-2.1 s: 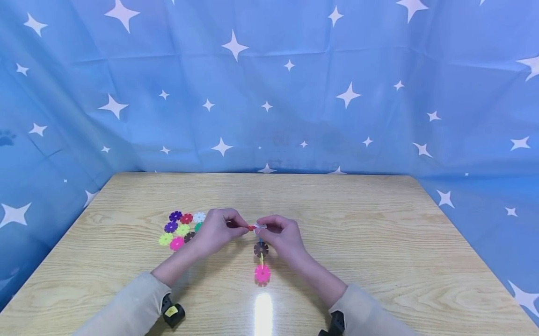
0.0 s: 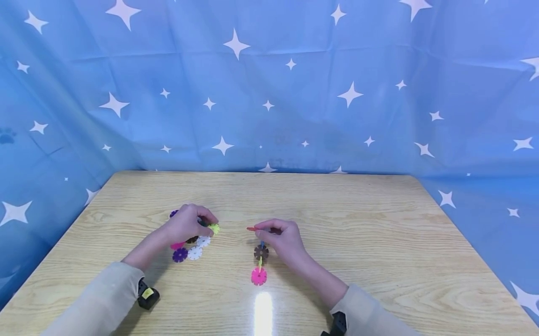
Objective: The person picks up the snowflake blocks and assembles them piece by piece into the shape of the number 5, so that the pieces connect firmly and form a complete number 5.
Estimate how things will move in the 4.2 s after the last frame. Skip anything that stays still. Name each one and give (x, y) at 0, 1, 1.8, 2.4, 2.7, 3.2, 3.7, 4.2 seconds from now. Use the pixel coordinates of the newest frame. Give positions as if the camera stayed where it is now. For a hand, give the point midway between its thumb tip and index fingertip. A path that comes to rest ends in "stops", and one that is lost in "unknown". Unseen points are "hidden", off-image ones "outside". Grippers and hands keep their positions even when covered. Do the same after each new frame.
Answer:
multicolored snowflake block chain: (261, 253) (260, 252) (259, 255) (259, 257) (257, 259) (255, 259) stops
lime yellow snowflake block: (214, 228) (219, 230) (235, 233) (239, 235) stops
left hand: (222, 229) (229, 228) (244, 230) stops
right hand: (262, 232) (262, 233) (259, 234) (258, 238) (256, 240) (256, 240) (254, 238) (251, 236)

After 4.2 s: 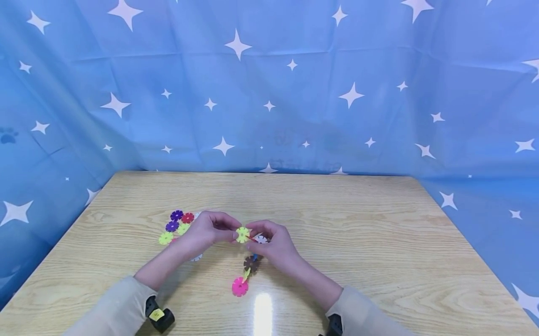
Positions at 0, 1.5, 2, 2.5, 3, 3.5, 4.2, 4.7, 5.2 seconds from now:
white snowflake block: (205, 241) (205, 241) (204, 241) (203, 241) (204, 241) (203, 239) (216, 236) (224, 232) (229, 235)
left hand: (245, 233) (214, 242) (212, 241) (210, 241) (211, 242) (212, 241) (220, 238) (228, 234) (232, 237)

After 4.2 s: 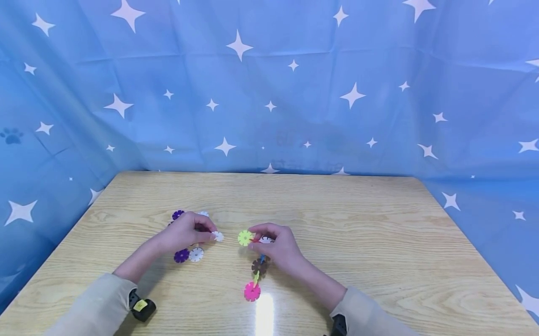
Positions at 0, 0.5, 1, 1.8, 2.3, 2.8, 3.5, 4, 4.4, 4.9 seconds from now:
multicolored snowflake block chain: (260, 265) (261, 265) (260, 266) (259, 268) (259, 268) (247, 271) (240, 273) (241, 273) (243, 274) (251, 273)
white snowflake block: (217, 236) (225, 232) (230, 235) (232, 237) (234, 237) (233, 232) (238, 234) stops
left hand: (221, 238) (229, 234) (233, 237) (237, 238) (239, 238) (239, 232) (244, 233) stops

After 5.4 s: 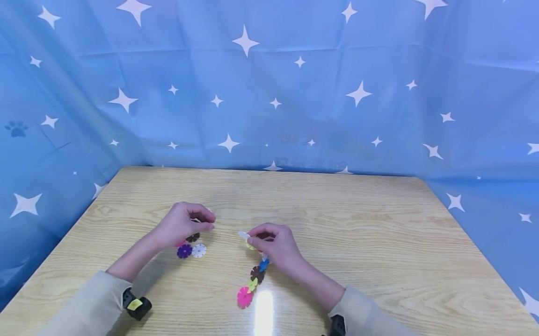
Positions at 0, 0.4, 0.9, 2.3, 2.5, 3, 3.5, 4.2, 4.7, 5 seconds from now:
white snowflake block: (199, 250) (200, 250) (209, 240) (234, 237) (234, 237) (236, 234) (234, 235) (235, 235) (240, 227) (240, 224)
left hand: (221, 226) (208, 248) (216, 243) (243, 233) (244, 232) (245, 231) (242, 231) (243, 232) (245, 225) (244, 222)

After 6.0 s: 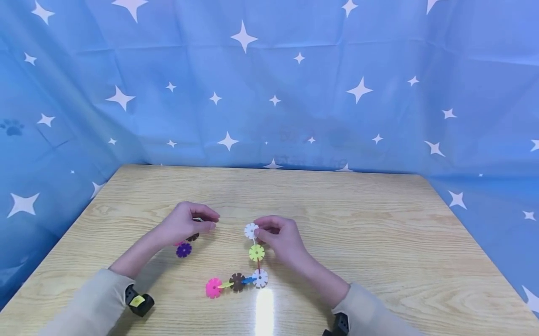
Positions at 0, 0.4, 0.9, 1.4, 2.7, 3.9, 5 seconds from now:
green snowflake block: hidden (204, 222) (206, 227) (211, 226) (242, 233) (246, 231) (246, 234)
left hand: (223, 223) (210, 222) (215, 228) (219, 226) (246, 232) (248, 235) (248, 237)

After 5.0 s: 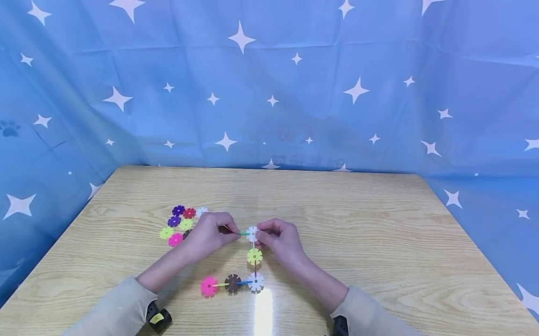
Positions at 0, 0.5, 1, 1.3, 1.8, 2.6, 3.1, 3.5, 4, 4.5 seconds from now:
purple snowflake block: (181, 251) (181, 251) (181, 251) (181, 251) (181, 251) (182, 251) (181, 250) (192, 244) (215, 243) (227, 241)
left hand: (246, 237) (243, 236) (245, 235) (242, 237) (208, 238) (189, 255) (192, 255) (196, 246) (220, 242) (233, 238)
right hand: (262, 232) (258, 230) (252, 234) (252, 237) stops

